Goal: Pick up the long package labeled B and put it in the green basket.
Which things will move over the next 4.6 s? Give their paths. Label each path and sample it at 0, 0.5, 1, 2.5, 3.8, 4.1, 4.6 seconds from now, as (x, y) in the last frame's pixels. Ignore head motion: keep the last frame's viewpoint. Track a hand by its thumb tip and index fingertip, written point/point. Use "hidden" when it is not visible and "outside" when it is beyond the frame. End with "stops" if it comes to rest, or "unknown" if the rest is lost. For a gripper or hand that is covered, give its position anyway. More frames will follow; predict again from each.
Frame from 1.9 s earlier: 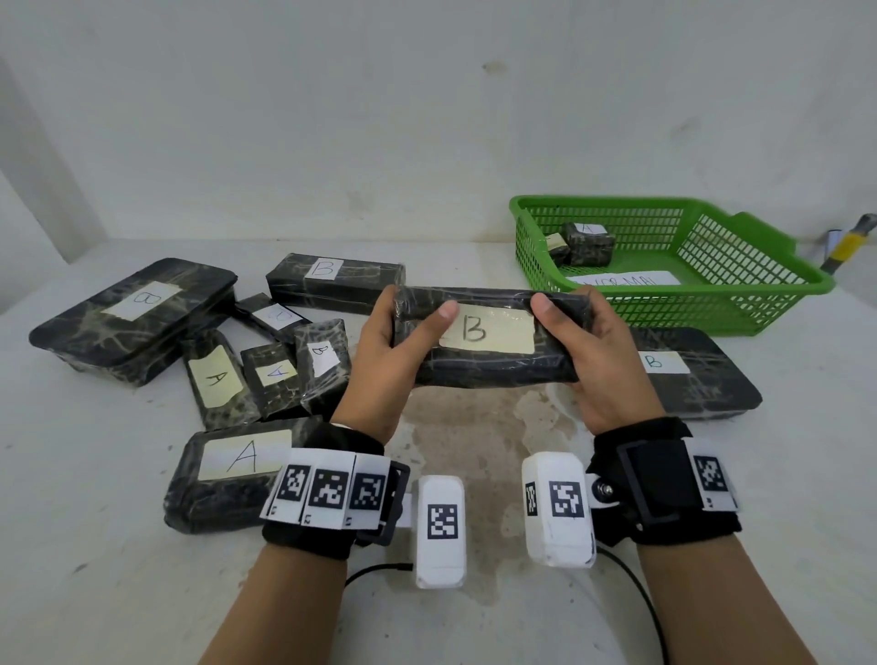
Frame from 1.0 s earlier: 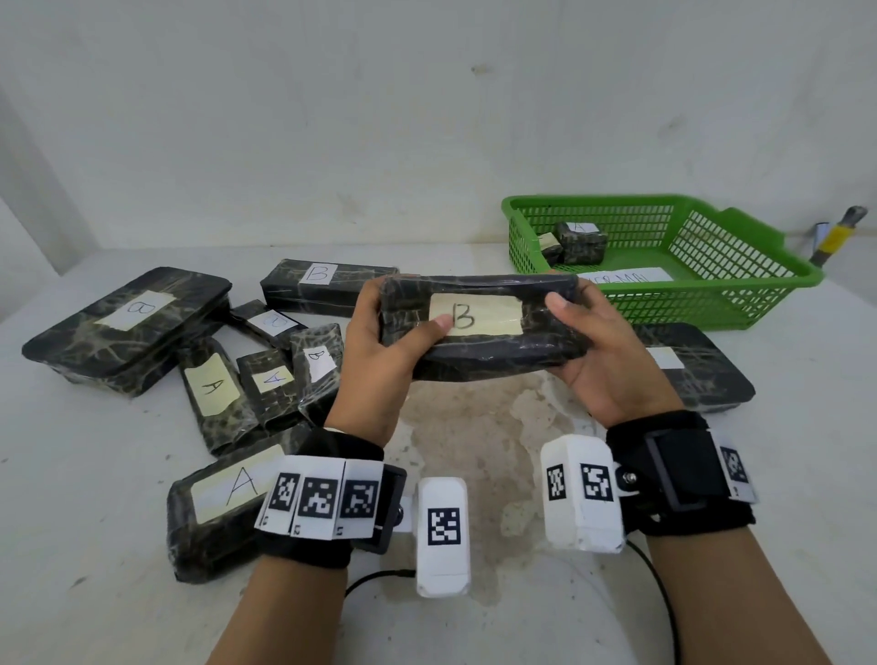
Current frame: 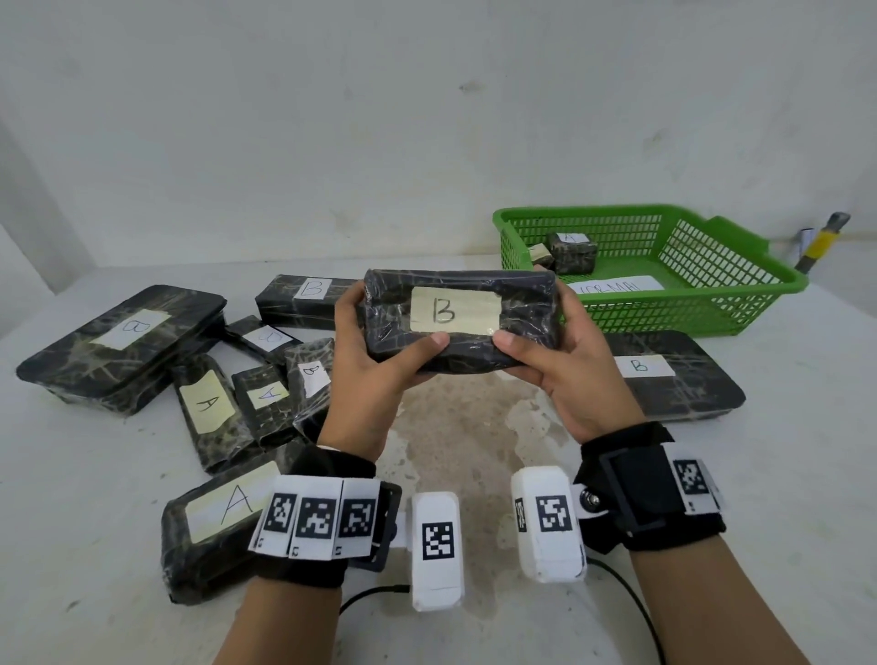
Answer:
long black package with yellow B label: (460, 321) (467, 325) (465, 325) (463, 339) stops
left hand: (446, 334)/(379, 276) (443, 335)/(392, 285) (434, 339)/(389, 279) (406, 316)/(414, 310) (437, 330)/(421, 317) (437, 331)/(418, 314) (430, 327)/(416, 312)
right hand: (498, 339)/(521, 277) (506, 334)/(532, 282) (527, 303)/(521, 283) (531, 299)/(508, 315) (494, 327)/(508, 314) (490, 332)/(504, 304) (498, 328)/(503, 310)

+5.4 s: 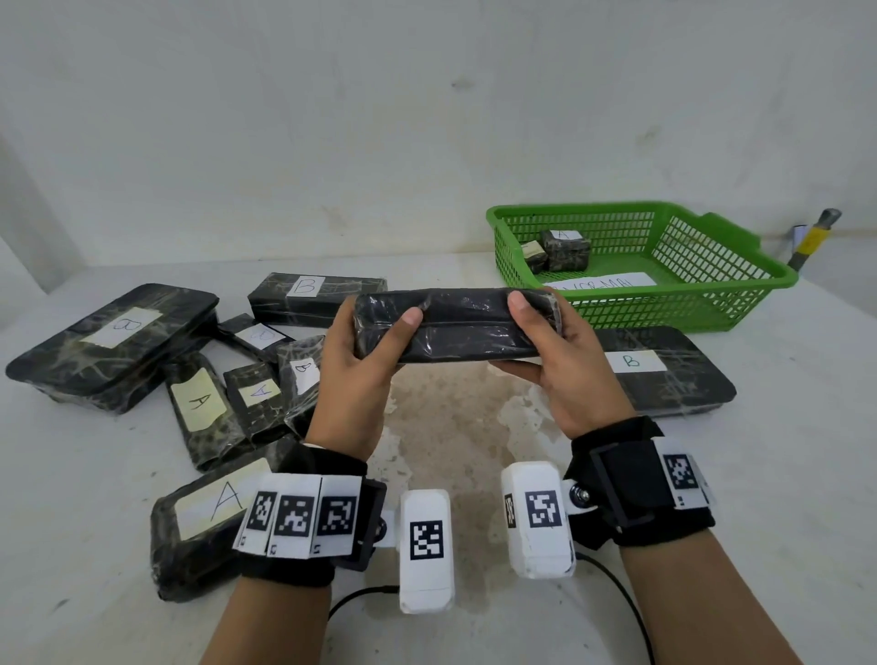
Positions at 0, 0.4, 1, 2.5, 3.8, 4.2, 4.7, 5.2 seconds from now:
long black package with yellow B label: (456, 325) (443, 313) (444, 323) (446, 318) (461, 340) (462, 340) (455, 333) (453, 324)
left hand: (416, 306)/(388, 283) (407, 312)/(383, 283) (380, 295)/(373, 262) (409, 300)/(380, 283) (405, 286)/(390, 284) (408, 286)/(399, 288) (402, 312)/(400, 295) (404, 316)/(371, 291)
right hand: (510, 295)/(507, 301) (535, 291)/(511, 304) (513, 315)/(520, 276) (500, 320)/(519, 257) (507, 302)/(517, 310) (501, 311)/(513, 308) (493, 336)/(507, 297) (510, 329)/(520, 277)

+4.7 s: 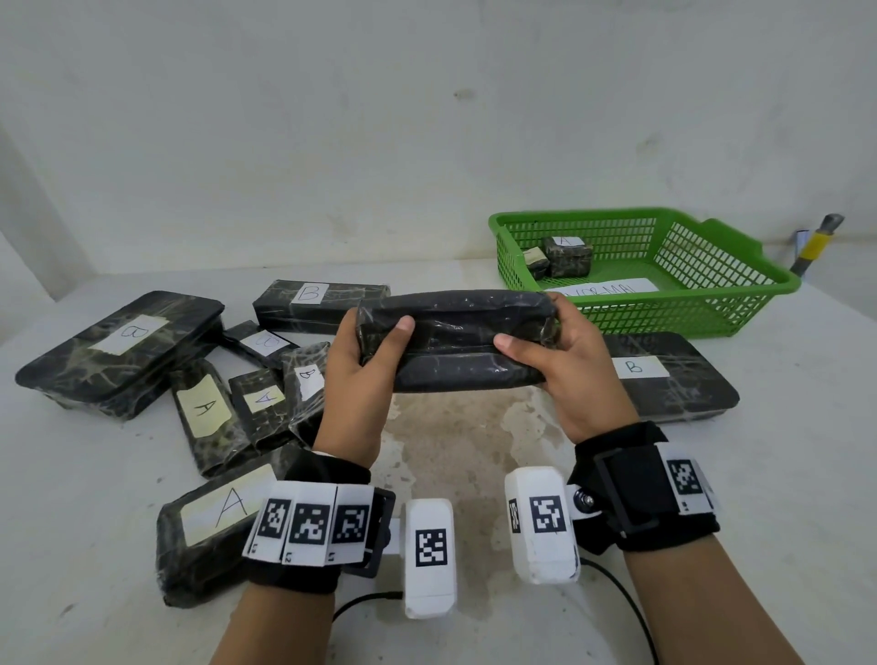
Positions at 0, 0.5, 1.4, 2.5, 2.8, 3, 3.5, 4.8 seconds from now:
left hand: (406, 319)/(403, 302) (407, 323)/(374, 298) (391, 293)/(372, 298) (430, 311)/(372, 294) (421, 327)/(399, 307) (427, 313)/(375, 296) (408, 304)/(347, 301) (461, 341)/(405, 282)
right hand: (496, 343)/(509, 304) (513, 335)/(522, 284) (521, 310)/(508, 304) (497, 306)/(498, 305) (495, 319)/(504, 313) (483, 333)/(496, 312) (513, 287)/(505, 294) (498, 318)/(490, 267)

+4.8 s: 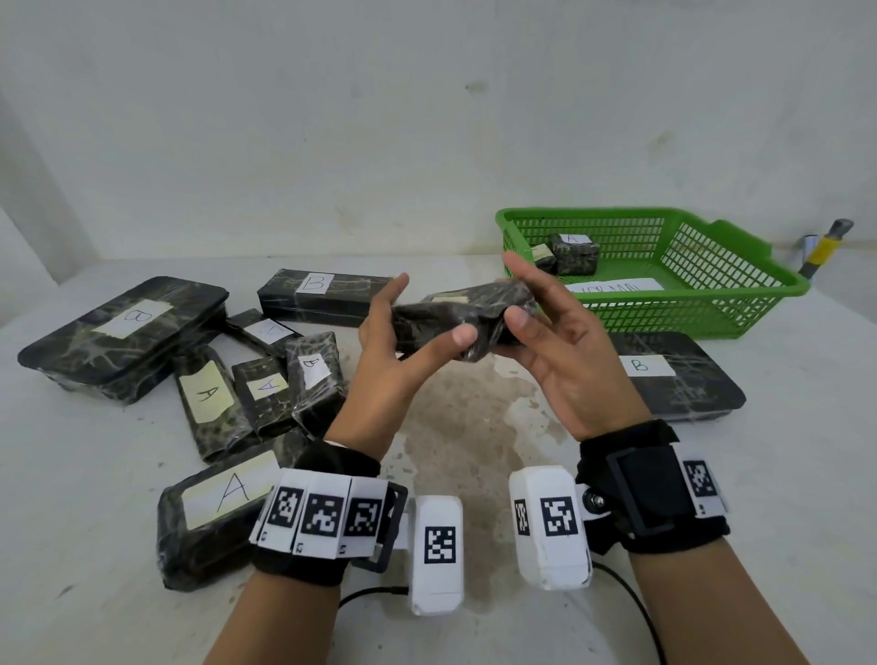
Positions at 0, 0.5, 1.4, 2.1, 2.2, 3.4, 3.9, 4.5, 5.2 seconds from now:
long black package with yellow B label: (462, 318) (468, 329) (470, 338) (469, 337) (470, 338) (442, 336) (453, 317) (471, 325) (478, 331)
left hand: (470, 330)/(413, 272) (458, 332)/(455, 291) (456, 336)/(456, 298) (456, 330)/(455, 299) (456, 332)/(454, 297) (431, 344)/(396, 281) (409, 279)/(429, 286) (454, 321)/(447, 302) (466, 329)/(453, 308)
right hand: (509, 308)/(500, 258) (509, 307)/(466, 280) (495, 312)/(479, 310) (470, 335)/(472, 308) (478, 336)/(474, 307) (467, 343)/(485, 286) (480, 363)/(482, 289) (495, 305)/(474, 283) (510, 300)/(485, 305)

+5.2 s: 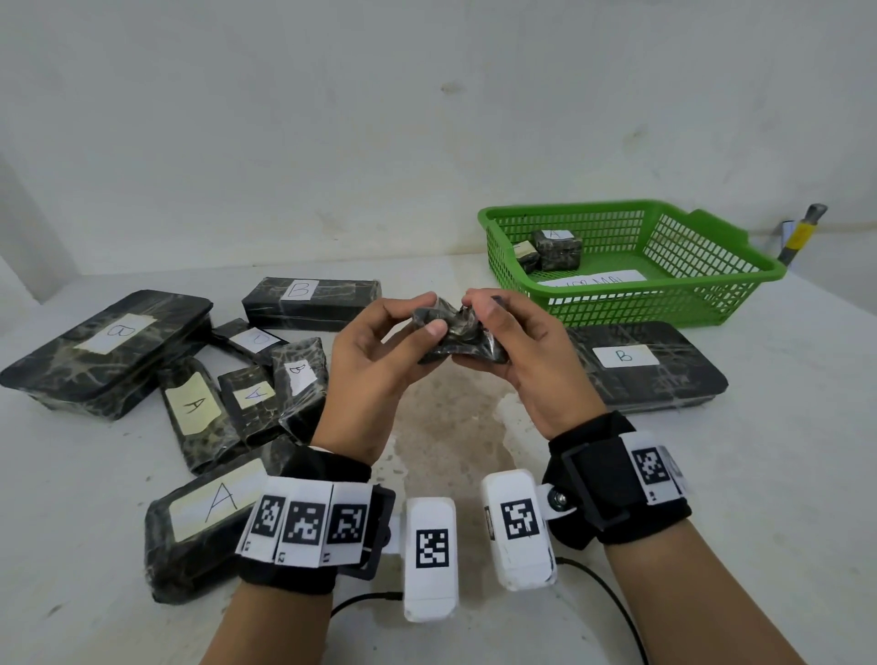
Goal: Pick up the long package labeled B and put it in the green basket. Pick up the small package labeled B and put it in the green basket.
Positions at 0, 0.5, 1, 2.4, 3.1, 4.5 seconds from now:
long black package with yellow B label: (459, 329) (463, 324) (440, 305) (597, 210) (564, 272) (569, 266)
left hand: (447, 328)/(434, 307) (441, 332)/(435, 304) (411, 314)/(403, 311) (521, 243)/(505, 230) (525, 269)/(507, 230) (327, 341)/(333, 335)
right hand: (488, 296)/(466, 303) (469, 319)/(467, 305) (492, 299)/(485, 260) (647, 189)/(656, 185) (609, 252)/(614, 257) (436, 324)/(446, 333)

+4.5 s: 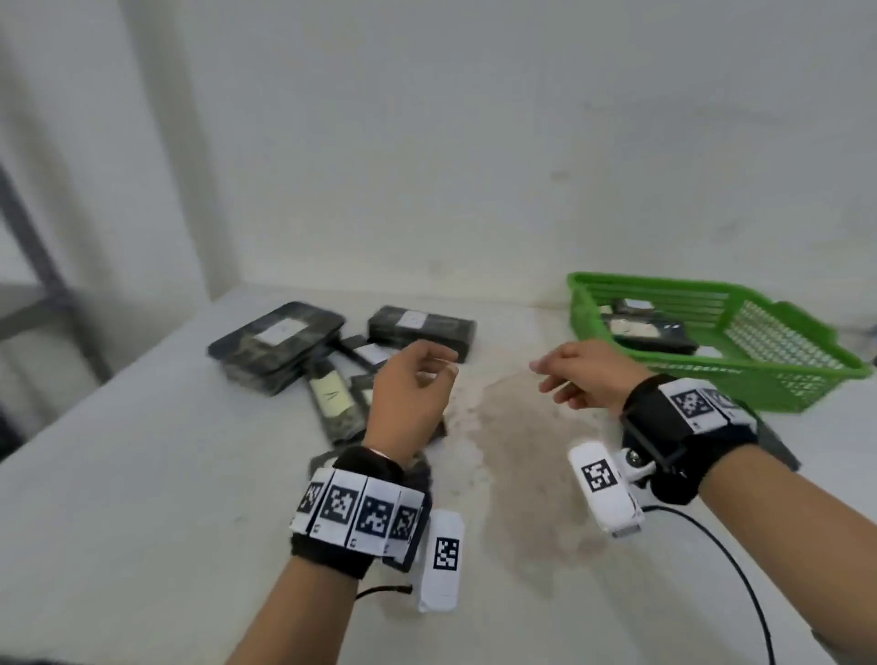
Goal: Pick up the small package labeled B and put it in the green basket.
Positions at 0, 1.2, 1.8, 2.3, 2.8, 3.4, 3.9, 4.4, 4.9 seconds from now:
small black package with white B label: hidden (423, 377) (445, 366) (438, 379) (439, 383) (444, 373) (441, 370) (441, 372) (446, 378)
left hand: (450, 365)/(457, 361) (369, 346)/(370, 343) (401, 350)/(410, 327) (393, 354)/(394, 355) (399, 356)/(388, 366) (405, 369)/(407, 346) (407, 374)/(404, 344) (400, 357)/(403, 345) (400, 356)/(404, 354)
right hand: (530, 366)/(537, 375) (431, 373)/(430, 364) (482, 348)/(466, 355) (459, 348)/(458, 371) (449, 363)/(463, 380) (464, 363)/(464, 359) (443, 369)/(456, 353) (466, 360)/(461, 356) (472, 357)/(465, 368)

